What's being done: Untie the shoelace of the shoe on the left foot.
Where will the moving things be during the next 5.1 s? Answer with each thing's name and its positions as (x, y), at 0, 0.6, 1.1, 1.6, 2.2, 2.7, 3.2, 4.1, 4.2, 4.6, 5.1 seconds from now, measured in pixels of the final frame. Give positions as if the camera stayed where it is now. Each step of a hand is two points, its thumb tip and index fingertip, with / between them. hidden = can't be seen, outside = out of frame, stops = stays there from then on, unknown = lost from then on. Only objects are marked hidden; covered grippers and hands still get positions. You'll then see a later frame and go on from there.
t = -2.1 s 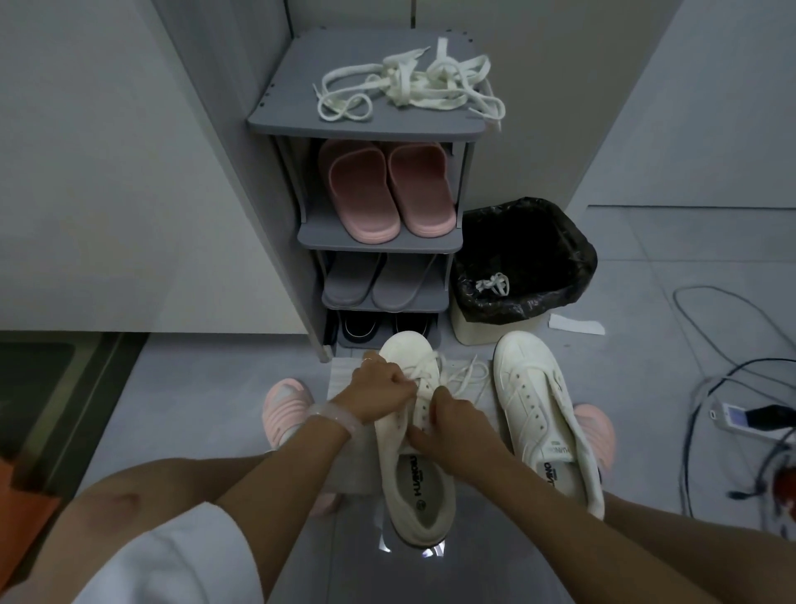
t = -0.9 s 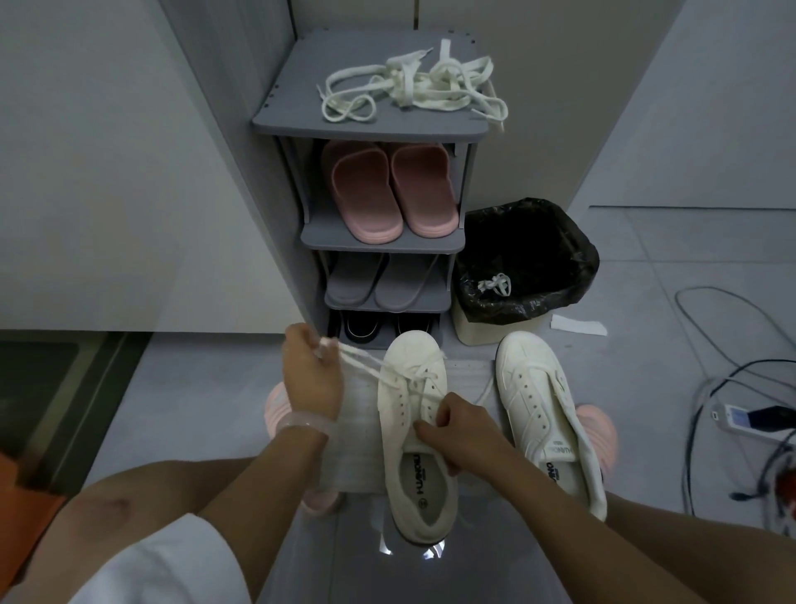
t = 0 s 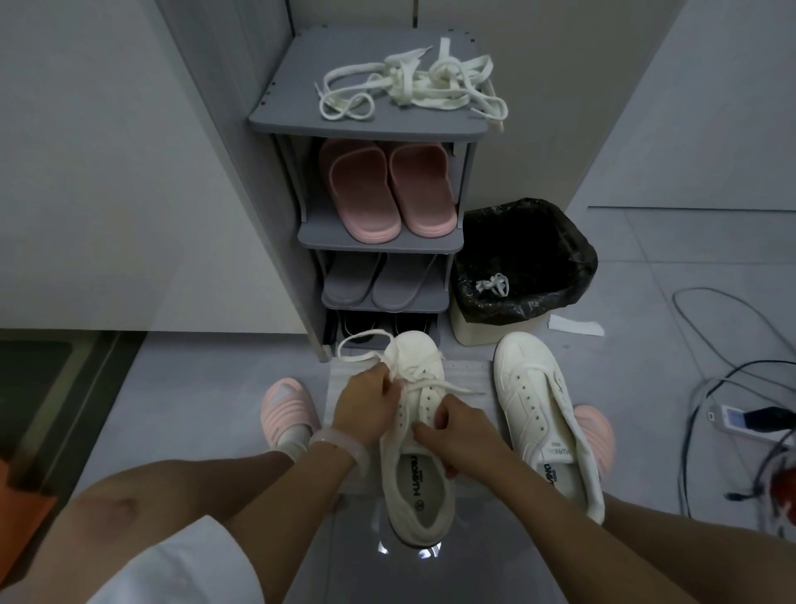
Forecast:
white shoelace: (400, 374) (403, 373) (402, 373) (404, 374) (410, 371) (449, 335) (442, 370) (448, 353) (449, 354) (438, 363) (445, 364)
left hand: (402, 374)/(389, 392) (398, 376)/(389, 382) (396, 377)/(387, 388) (377, 376)/(367, 382) (424, 414)/(418, 381) (427, 415)/(420, 389) (430, 414)/(434, 379) (433, 417)/(435, 387) stops
right hand: (411, 424)/(437, 427) (411, 424)/(437, 427) (410, 424)/(438, 427) (432, 374)/(430, 363) (427, 370)/(434, 359) (493, 287)/(498, 276) (456, 374)/(455, 366) (450, 349)/(440, 363) (445, 355)/(442, 373) (446, 367)/(452, 381) (432, 377)/(452, 393)

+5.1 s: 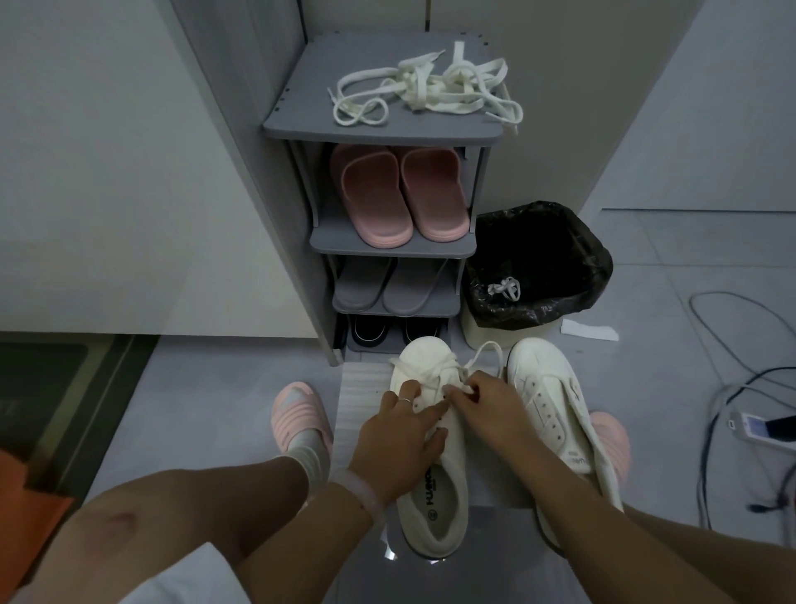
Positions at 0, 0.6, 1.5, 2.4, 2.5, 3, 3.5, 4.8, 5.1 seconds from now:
white shoelace: (458, 370) (457, 371) (455, 368) (456, 376) (453, 375) (440, 370) (436, 372) (417, 352) (428, 357)
left hand: (446, 424)/(448, 391) (446, 424)/(448, 393) (450, 417)/(448, 389) (426, 377)/(421, 368) (419, 370)/(418, 367) (423, 359)/(413, 361) (410, 379)/(408, 371) (374, 293)/(375, 313) (418, 371)/(411, 360)
right hand: (445, 383)/(466, 400) (458, 375)/(460, 393) (452, 366)/(461, 394) (454, 392)/(463, 400) (442, 399)/(447, 400) (421, 410)/(433, 382) (419, 412)/(420, 376) (428, 413)/(428, 395) (423, 413)/(423, 390)

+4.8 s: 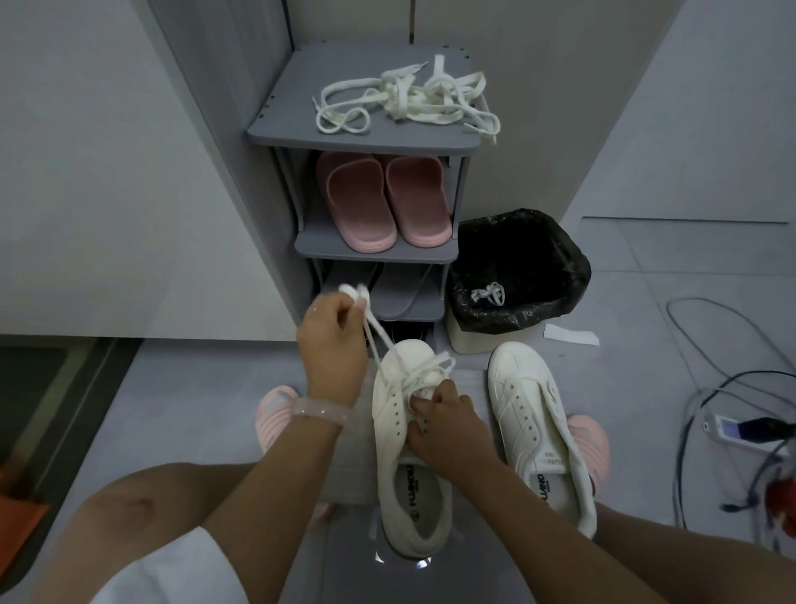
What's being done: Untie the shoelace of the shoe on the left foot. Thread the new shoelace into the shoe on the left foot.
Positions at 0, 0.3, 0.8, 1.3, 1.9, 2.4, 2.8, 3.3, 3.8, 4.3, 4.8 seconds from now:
white canvas sneaker: (412, 455) (412, 455) (414, 454) (412, 454) (413, 424) stops
white shoelace: (398, 355) (411, 361) (405, 347) (381, 346) (409, 311) (456, 243) (436, 340) (516, 236) (489, 294) stops
flat white shoelace: (450, 98) (450, 98) (450, 98) (450, 98) (450, 98) (450, 98) (450, 98) (450, 98) (428, 97) (326, 13) (348, 326)
flat white shoelace: (368, 101) (368, 101) (368, 101) (368, 101) (368, 101) (368, 101) (368, 101) (368, 101) (368, 101) (353, 97) (420, 133)
left hand: (355, 297)/(356, 317) (400, 374)/(393, 363) (375, 305)/(378, 317) (355, 247)/(367, 257) (396, 261)/(406, 261) (493, 197)/(485, 207) (451, 289)/(441, 298) (392, 322)/(423, 301) (339, 263)/(351, 241) (332, 254)/(353, 245) (349, 210)/(385, 213)
right hand: (409, 416)/(410, 398) (404, 416)/(405, 393) (410, 417)/(413, 397) (405, 416)/(408, 392) (435, 361)/(422, 351) (511, 168)/(517, 62) (447, 328)/(396, 325) (557, 156)/(544, 147) (415, 95)/(411, 76) (299, 5)/(291, 8) (358, 376)/(336, 380)

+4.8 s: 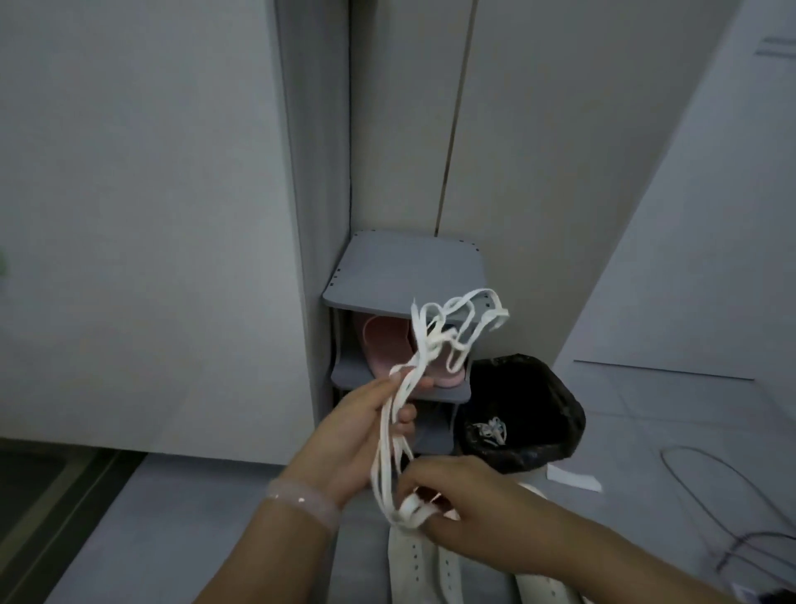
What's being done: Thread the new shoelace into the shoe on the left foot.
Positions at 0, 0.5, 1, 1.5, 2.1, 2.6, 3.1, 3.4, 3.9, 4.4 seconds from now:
flat white shoelace: (393, 461) (363, 421) (318, 450) (390, 357) (386, 346) (423, 373) (445, 287) (401, 421) (454, 271) (476, 372)
flat white shoelace: (460, 324) (457, 342) (573, 279) (477, 173) (430, 263) stops
left hand: (409, 371)/(431, 372) (382, 390)/(396, 396) (328, 403)/(352, 400) (390, 316)/(415, 313) (382, 291)/(413, 295) (357, 318)/(377, 327) (300, 231)/(310, 231) (439, 329)/(452, 349) (241, 358)/(245, 375) (475, 369)/(509, 371)
right hand: (413, 509)/(396, 511) (461, 312)/(454, 322) (539, 247)/(532, 266) (485, 82)/(466, 106) (413, 280)/(410, 323) (500, 258)/(481, 263) (604, 162)/(599, 157) (445, 367)/(412, 303) (655, 224)/(651, 242) (475, 219)/(471, 215)

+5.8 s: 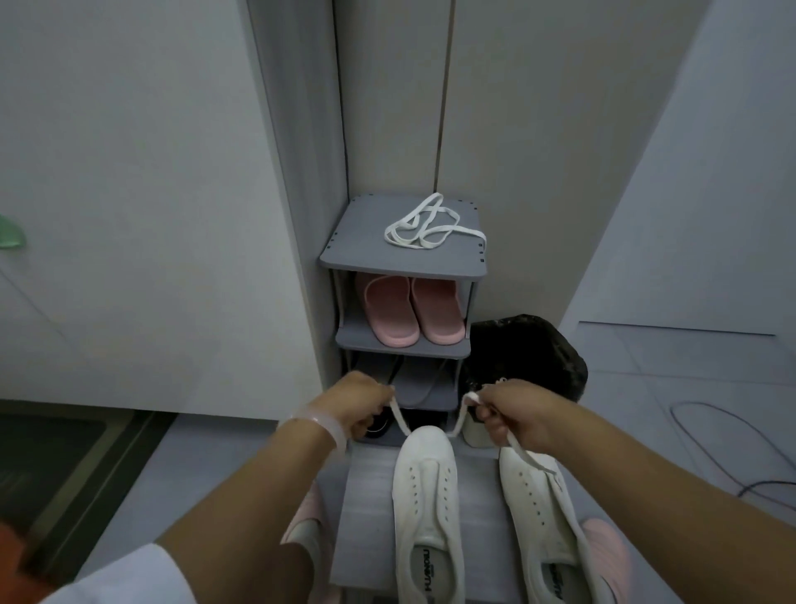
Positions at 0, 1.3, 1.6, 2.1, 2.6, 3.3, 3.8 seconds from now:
flat white shoelace: (466, 407) (437, 423) (477, 430) (479, 458) (467, 458) (402, 461) (452, 458)
left hand: (389, 388)/(388, 404) (449, 430)/(456, 431) (401, 402)/(414, 405) (398, 436)/(407, 440) (396, 467)/(399, 469) (395, 451)/(394, 460) (395, 458)/(412, 456)
right hand: (478, 401)/(467, 405) (433, 413)/(427, 419) (482, 421)/(474, 433) (471, 457)/(468, 458) (466, 468)/(462, 472) (453, 461)/(457, 470) (449, 461)/(458, 467)

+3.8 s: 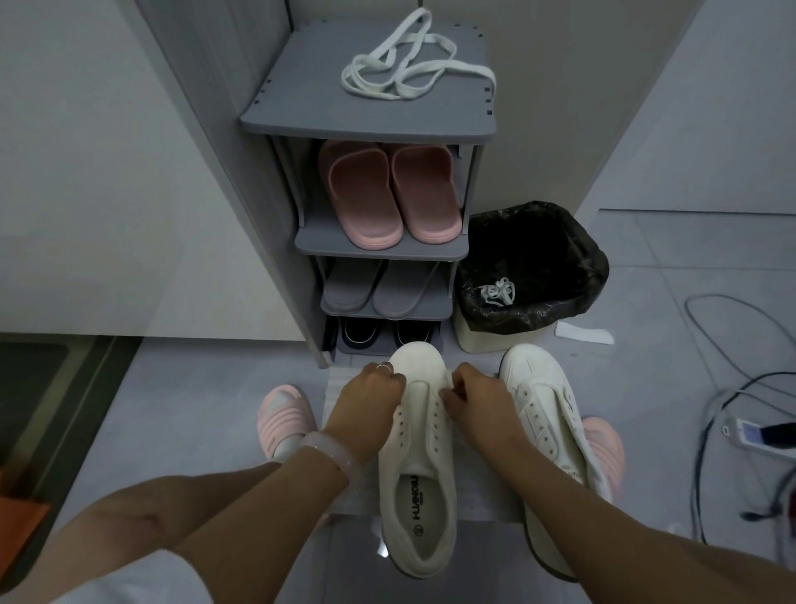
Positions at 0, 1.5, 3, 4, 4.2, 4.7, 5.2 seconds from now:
flat white shoelace: (445, 380) (443, 392) (395, 395) (396, 396) (398, 394) (409, 394) (418, 383)
left hand: (378, 383)/(398, 378) (438, 395)/(439, 380) (396, 410)/(391, 385) (392, 407)/(402, 406) (390, 405)/(390, 376) (395, 374)/(398, 388) (419, 387)/(424, 388)
right hand: (442, 383)/(452, 389) (444, 398)/(447, 370) (418, 391)/(406, 380) (408, 389)/(407, 393) (436, 368)/(429, 378) (421, 396)/(419, 385) (426, 382)/(418, 382)

